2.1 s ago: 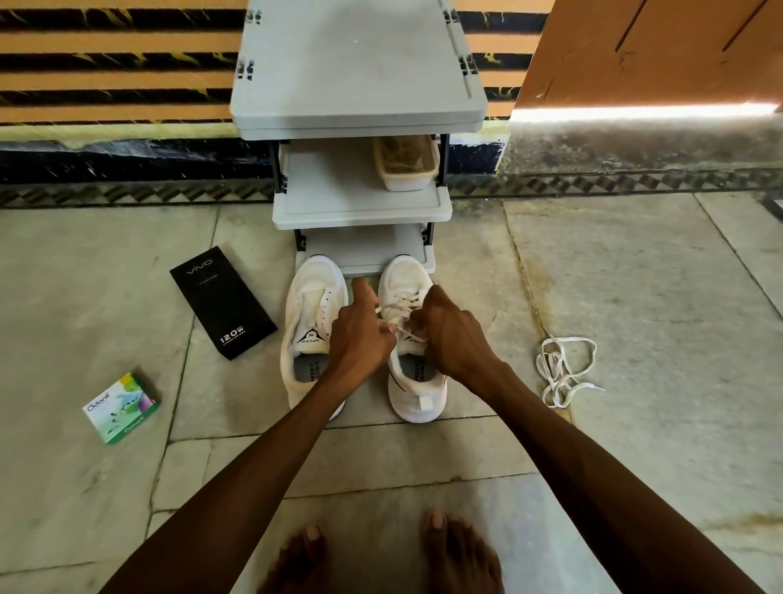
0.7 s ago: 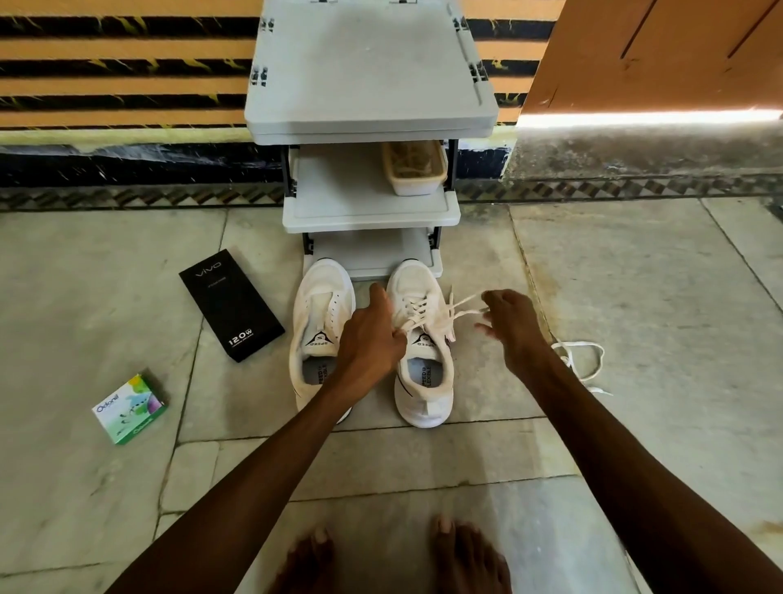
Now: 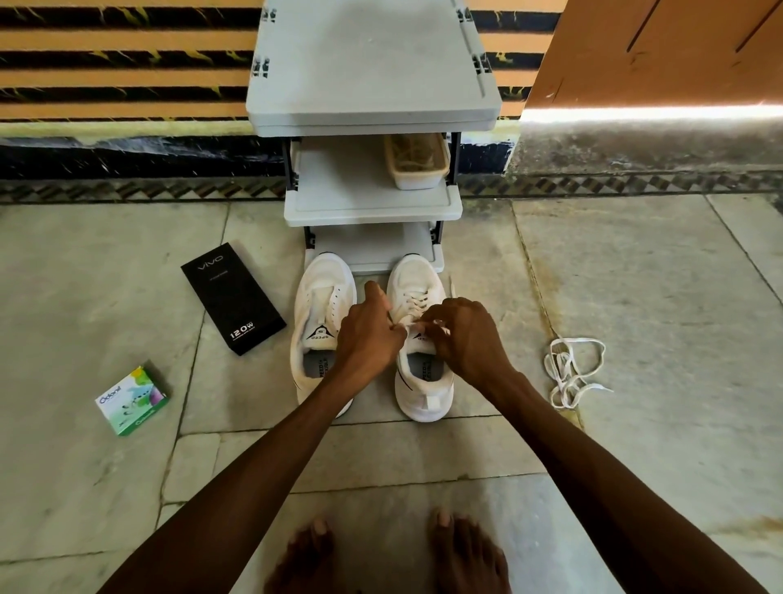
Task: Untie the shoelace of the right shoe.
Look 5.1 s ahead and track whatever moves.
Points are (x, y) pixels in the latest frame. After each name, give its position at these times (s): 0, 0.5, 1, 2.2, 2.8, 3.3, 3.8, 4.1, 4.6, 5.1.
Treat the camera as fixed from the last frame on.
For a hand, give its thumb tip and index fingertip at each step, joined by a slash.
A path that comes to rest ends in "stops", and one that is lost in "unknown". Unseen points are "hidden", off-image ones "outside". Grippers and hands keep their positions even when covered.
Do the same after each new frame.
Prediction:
white shoelace: (416, 311) (431, 315) (441, 319) (414, 311) (427, 316) (414, 316) (396, 312) (400, 312) (417, 317) (419, 317)
left hand: (406, 324)/(385, 303) (405, 323)/(396, 308) (410, 326)/(422, 306) (405, 288)/(409, 318) (438, 294)/(432, 327) (405, 320)/(395, 316) (364, 263)/(379, 268) (388, 309)/(384, 302) (419, 329)/(410, 279) (402, 329)/(391, 290)
right hand: (422, 322)/(422, 325) (458, 312)/(467, 308) (468, 307)/(471, 305) (441, 331)/(447, 336) (438, 329)/(444, 335) (438, 330)/(446, 337) (438, 326)/(447, 332) (430, 323)/(440, 327) (430, 321)/(442, 337) (436, 332)/(425, 311)

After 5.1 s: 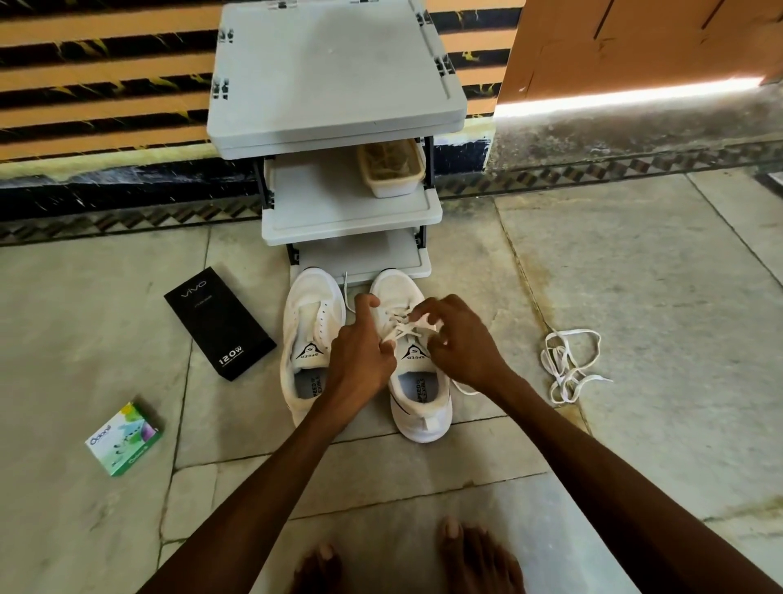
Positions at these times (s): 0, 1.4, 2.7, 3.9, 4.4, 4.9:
white shoelace: (407, 326) (399, 325) (414, 324) (409, 327) (422, 334) (421, 332)
left hand: (392, 339)/(378, 301) (401, 339)/(382, 309) (393, 343)/(379, 317) (401, 345)/(397, 335) (416, 332)/(422, 338) (415, 320)/(422, 344)
right hand: (426, 340)/(413, 319) (403, 333)/(409, 327) (437, 311)/(430, 310) (433, 333)/(437, 345) (431, 341)/(434, 356) (434, 343)/(435, 357)

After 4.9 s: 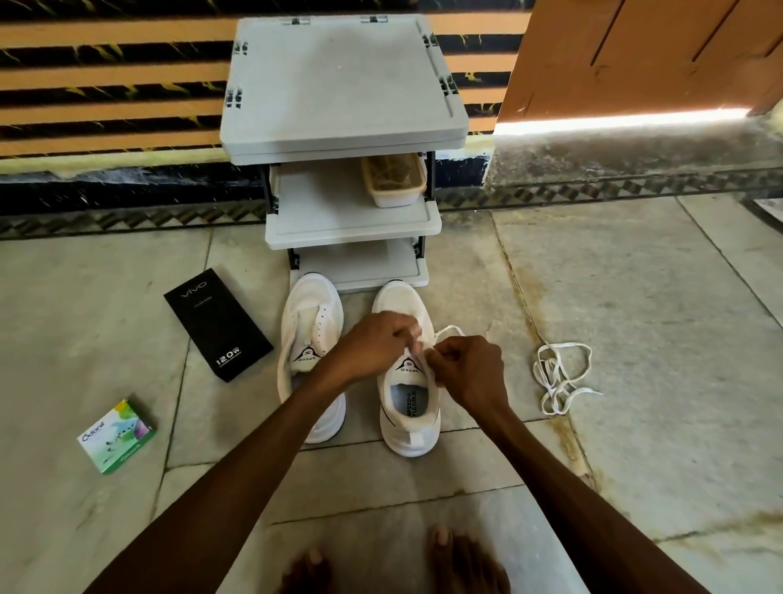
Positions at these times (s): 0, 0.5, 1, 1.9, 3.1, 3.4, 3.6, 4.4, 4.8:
white shoelace: (417, 339) (411, 339) (412, 336) (406, 331) (398, 331) (400, 337) (421, 336) (416, 329) (403, 334)
left hand: (412, 327)/(418, 350) (413, 343)/(407, 328) (415, 340)/(403, 326) (408, 338)/(379, 300) (392, 351)/(376, 311) stops
right hand: (429, 351)/(431, 364) (423, 352)/(427, 365) (423, 350)/(426, 358) (413, 346)/(428, 352) (414, 370)/(402, 327) (425, 359)/(414, 340) (433, 354)/(459, 339) (440, 294)/(435, 290) (404, 305)/(406, 315)

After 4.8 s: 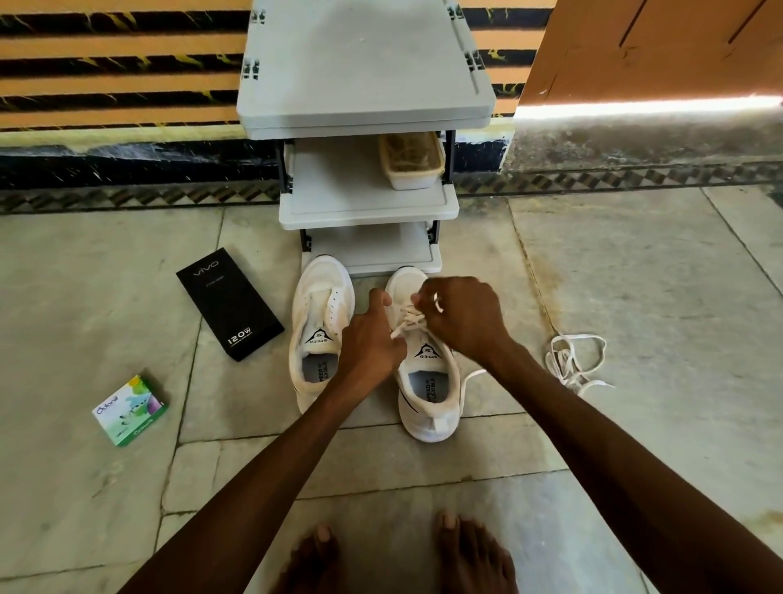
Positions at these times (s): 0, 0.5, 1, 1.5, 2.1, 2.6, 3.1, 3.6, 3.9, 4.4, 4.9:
white shoelace: (417, 318) (446, 318) (422, 327) (431, 328) (421, 313) (429, 326) (398, 309) (403, 319) (404, 317) (427, 323) (411, 321)
left hand: (407, 337)/(391, 301) (401, 336)/(403, 303) (412, 335)/(421, 324) (432, 315)/(431, 325) (409, 261)/(414, 281) (425, 329)/(414, 313) (355, 249)/(368, 261) (414, 330)/(387, 300) (396, 335)/(375, 301) (400, 333)/(383, 309) (405, 332)/(388, 309)
right hand: (418, 290)/(420, 301) (482, 276)/(476, 281) (432, 332)/(448, 342) (447, 329)/(462, 352) (452, 331)/(464, 357) (449, 331)/(461, 358) (451, 331)/(458, 352) (428, 351)/(412, 314) (433, 361)/(405, 318) (440, 348)/(448, 326) (416, 319)/(417, 312)

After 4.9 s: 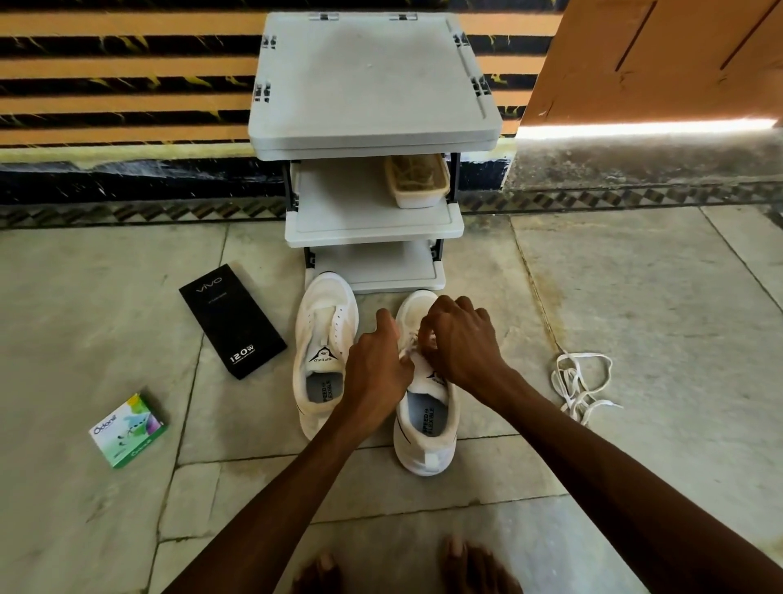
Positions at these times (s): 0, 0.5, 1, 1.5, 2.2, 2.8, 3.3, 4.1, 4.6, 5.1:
white shoelace: (417, 339) (441, 345) (422, 343) (434, 340) (413, 357) (435, 340) (443, 345) (434, 335) (412, 321) (432, 345)
left hand: (411, 350)/(394, 327) (406, 356)/(391, 335) (405, 359)/(394, 340) (407, 357)/(396, 339) (413, 355)/(400, 333) (404, 357)/(398, 319) (413, 362)/(426, 340) (414, 315)/(422, 324) (379, 255)/(397, 267) (431, 353)/(417, 333)
right hand: (422, 338)/(423, 330) (466, 306)/(470, 307) (436, 333)/(428, 337) (457, 326)/(444, 321) (418, 352)/(424, 349) (453, 328)/(457, 328) (441, 346)/(444, 347) (438, 353)/(449, 361) (447, 357)/(461, 367) (437, 353)/(454, 367)

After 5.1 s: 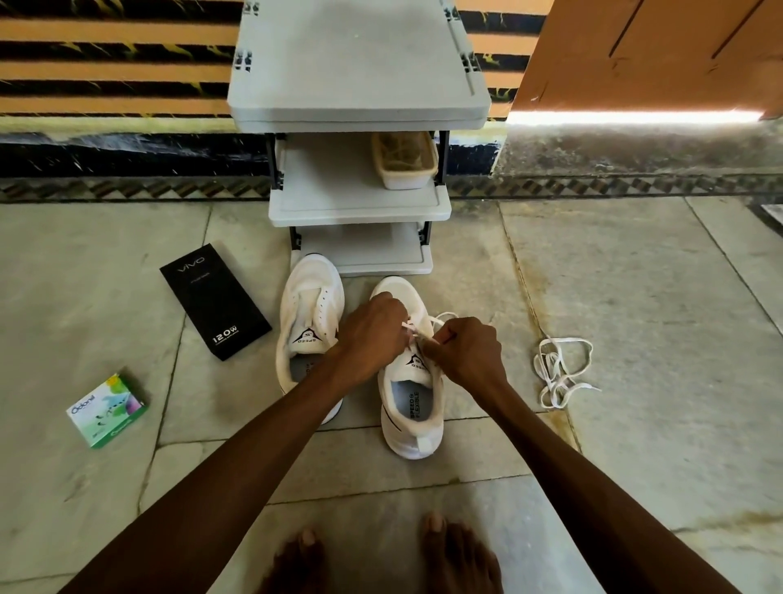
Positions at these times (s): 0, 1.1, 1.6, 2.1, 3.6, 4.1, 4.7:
white shoelace: (416, 328) (393, 321) (402, 323) (390, 320) (429, 329) (436, 320) (397, 324)
left hand: (415, 335)/(402, 316) (360, 262)/(366, 274) (396, 340)/(381, 288) (381, 342)/(374, 303) (384, 339)/(376, 306) stops
right hand: (421, 336)/(438, 350) (427, 338)/(442, 347) (421, 338)/(423, 318) (421, 356)/(396, 315) (436, 292)/(417, 290) (458, 274)/(453, 267) (409, 323)/(405, 319)

